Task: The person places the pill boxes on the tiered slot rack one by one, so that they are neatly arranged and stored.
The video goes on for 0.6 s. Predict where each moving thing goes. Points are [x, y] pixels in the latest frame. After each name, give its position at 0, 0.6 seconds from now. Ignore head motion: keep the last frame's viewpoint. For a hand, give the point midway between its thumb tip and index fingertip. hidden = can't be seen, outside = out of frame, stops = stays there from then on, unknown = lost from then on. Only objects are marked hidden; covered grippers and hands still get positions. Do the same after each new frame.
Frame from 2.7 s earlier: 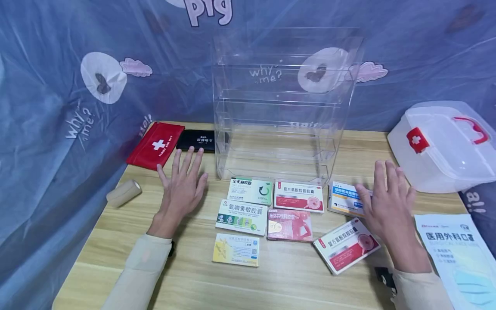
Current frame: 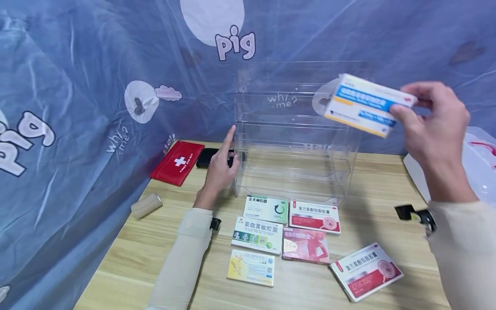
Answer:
blue and white pill box: [370, 105] [306, 56]
right hand: [407, 95] [341, 34]

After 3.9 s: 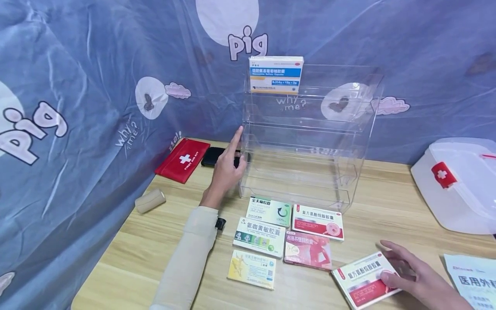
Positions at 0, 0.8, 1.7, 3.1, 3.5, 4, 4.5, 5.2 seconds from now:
large red and white pill box: [368, 280] [370, 284] [374, 273] [351, 54] [338, 71] [332, 75] stops
right hand: [390, 257] [392, 272] [402, 267] [389, 36] [379, 54] [367, 62] [372, 67] [370, 196]

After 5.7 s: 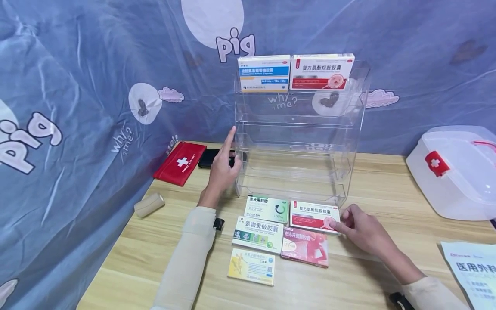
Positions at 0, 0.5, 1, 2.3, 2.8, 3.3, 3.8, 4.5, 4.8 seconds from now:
small red and white pill box: [315, 217] [336, 227] [338, 226] [292, 103] [279, 106] [264, 106] stops
right hand: [345, 224] [361, 227] [368, 226] [323, 91] [307, 97] [291, 98] [305, 116] [331, 232] [327, 255]

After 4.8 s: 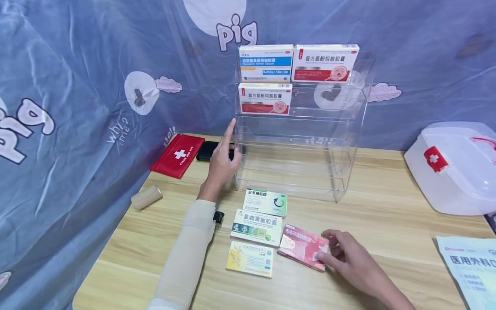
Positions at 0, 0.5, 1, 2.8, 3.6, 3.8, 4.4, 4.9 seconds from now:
pink-red pill box: [303, 247] [308, 249] [321, 242] [318, 99] stops
yellow and white pill box: [250, 259] [250, 259] [250, 259] [250, 259] [250, 259] [250, 259] [251, 259] [287, 261]
right hand: [326, 248] [327, 256] [344, 243] [350, 87] [332, 117] [311, 158] [275, 259] [309, 258]

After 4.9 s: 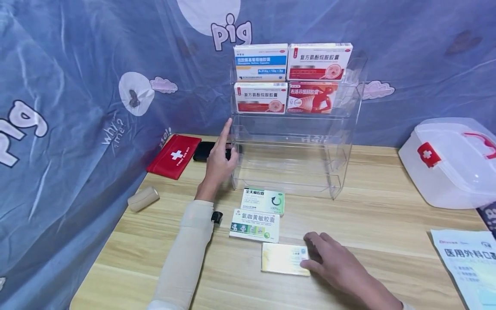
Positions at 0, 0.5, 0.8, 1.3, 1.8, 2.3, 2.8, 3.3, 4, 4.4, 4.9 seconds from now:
yellow and white pill box: [285, 259] [298, 261] [295, 261] [309, 170] [303, 123] [285, 129] [263, 129] [256, 129] stops
white pill box with green picture strip: [255, 226] [255, 226] [255, 226] [255, 226] [255, 226] [255, 226] [255, 226] [255, 226] [255, 227] [278, 230] [285, 236]
right hand: [307, 255] [319, 260] [317, 253] [335, 168] [331, 120] [310, 122] [286, 124] [281, 138] [286, 218] [305, 221] [308, 237]

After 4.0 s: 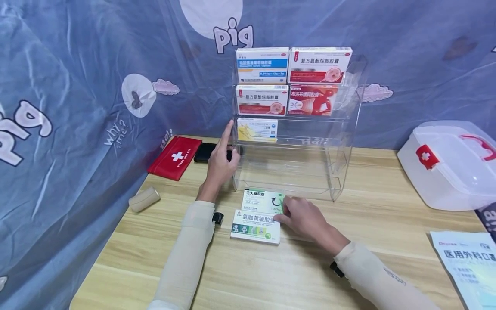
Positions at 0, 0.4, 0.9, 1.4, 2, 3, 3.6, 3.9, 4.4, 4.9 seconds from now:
white pill box with green picture strip: [256, 227] [278, 231] [286, 237] [301, 191] [316, 113] [302, 129] stops
green and white pill box with ring logo: [263, 201] [263, 201] [263, 201] [263, 201] [263, 201] [263, 201] [263, 201] [263, 201] [271, 207] hidden
right hand: [287, 219] [306, 222] [309, 238] [330, 188] [351, 105] [332, 125] [319, 150] [293, 191] [294, 209] unknown

